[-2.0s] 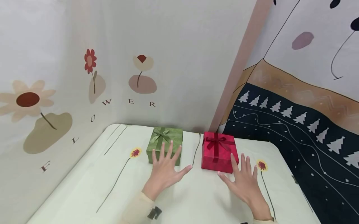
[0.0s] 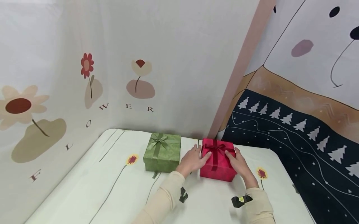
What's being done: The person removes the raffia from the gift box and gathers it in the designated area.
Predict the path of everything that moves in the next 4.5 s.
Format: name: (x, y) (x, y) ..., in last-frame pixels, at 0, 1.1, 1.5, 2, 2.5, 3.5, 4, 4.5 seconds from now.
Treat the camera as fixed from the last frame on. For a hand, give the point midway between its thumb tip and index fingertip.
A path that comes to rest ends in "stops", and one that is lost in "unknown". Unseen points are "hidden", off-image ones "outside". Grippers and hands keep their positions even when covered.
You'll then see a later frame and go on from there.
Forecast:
red gift box lid with bow: (218, 154) (219, 154) (219, 153) (219, 152) (221, 150) (225, 153) (226, 177) (228, 200)
left hand: (201, 150) (200, 152) (200, 153) (202, 150) (205, 148) (205, 145) (203, 170) (199, 200)
right hand: (227, 150) (229, 150) (229, 150) (229, 149) (230, 146) (242, 148) (243, 175) (240, 206)

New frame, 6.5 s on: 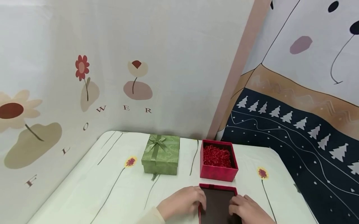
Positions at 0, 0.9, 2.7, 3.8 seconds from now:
bunch of red raffia: (217, 156) (217, 156) (210, 158) (221, 147)
left hand: (196, 205) (200, 155) stops

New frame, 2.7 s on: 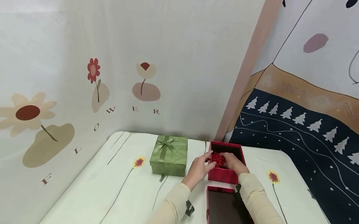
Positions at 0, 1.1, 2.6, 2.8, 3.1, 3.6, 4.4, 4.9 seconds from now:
bunch of red raffia: (219, 160) (231, 149) hidden (265, 176) (271, 178) stops
left hand: (210, 156) (210, 157) (210, 157) (209, 156) (208, 153) (189, 144) (152, 145) (152, 152)
right hand: (216, 160) (229, 144) unknown

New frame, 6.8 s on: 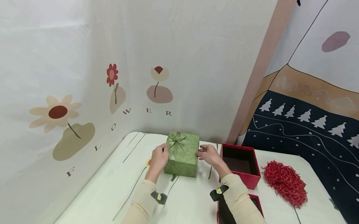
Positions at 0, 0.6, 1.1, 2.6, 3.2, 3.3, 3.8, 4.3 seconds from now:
green gift box lid with bow: (183, 148) (184, 149) (179, 180) (177, 202) stops
left hand: (162, 149) (163, 146) (157, 185) (150, 201) (151, 199) (151, 199) (158, 191) (158, 191)
right hand: (193, 150) (197, 148) (195, 186) (194, 210) (193, 209) (192, 208) (189, 193) (187, 193)

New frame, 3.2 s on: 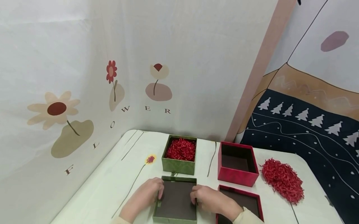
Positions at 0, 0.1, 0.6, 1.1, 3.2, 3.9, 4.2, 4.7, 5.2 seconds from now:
bunch of red raffia: (181, 149) (181, 149) (181, 149) (181, 149) hidden (183, 144) (164, 135) (147, 151) (147, 157)
left hand: (150, 196) (150, 196) (157, 189) (157, 189) unknown
right hand: (192, 206) (192, 205) (188, 190) (187, 190) (188, 152) stops

